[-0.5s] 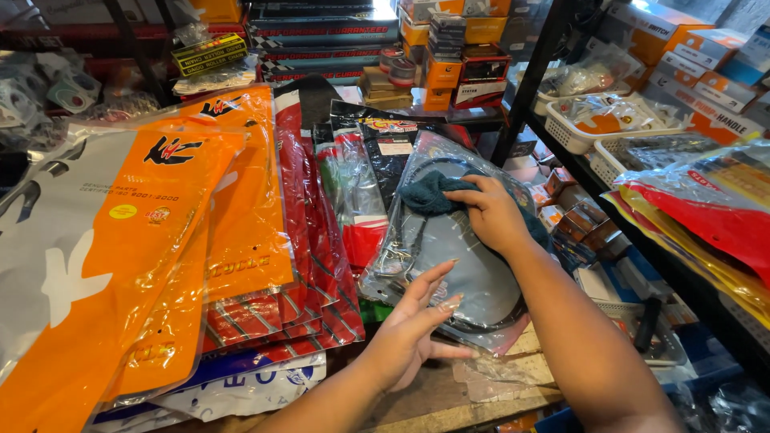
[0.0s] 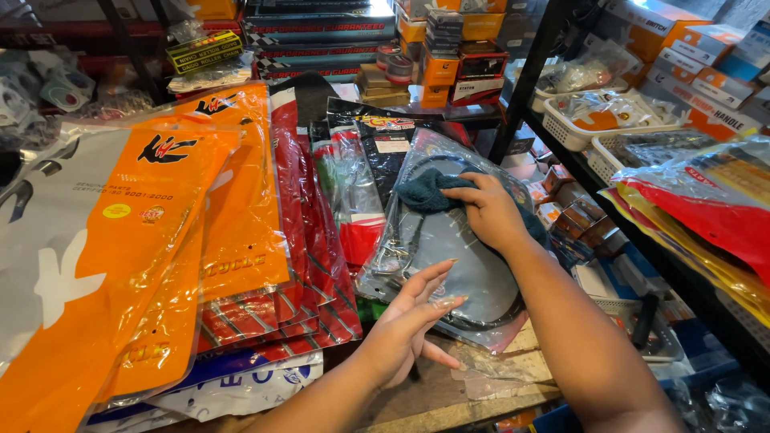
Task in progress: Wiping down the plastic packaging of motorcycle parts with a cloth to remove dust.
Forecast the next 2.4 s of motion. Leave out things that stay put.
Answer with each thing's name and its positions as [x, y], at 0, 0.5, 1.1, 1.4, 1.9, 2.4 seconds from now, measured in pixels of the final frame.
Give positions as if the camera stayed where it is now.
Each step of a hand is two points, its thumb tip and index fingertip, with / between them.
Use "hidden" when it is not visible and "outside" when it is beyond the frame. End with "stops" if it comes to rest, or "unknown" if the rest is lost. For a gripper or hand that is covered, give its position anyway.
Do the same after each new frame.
left hand: [446, 303]/[453, 261] [446, 304]/[456, 265] [445, 304]/[453, 263] [440, 291]/[450, 261] [436, 286]/[450, 277] [430, 312]/[453, 302]

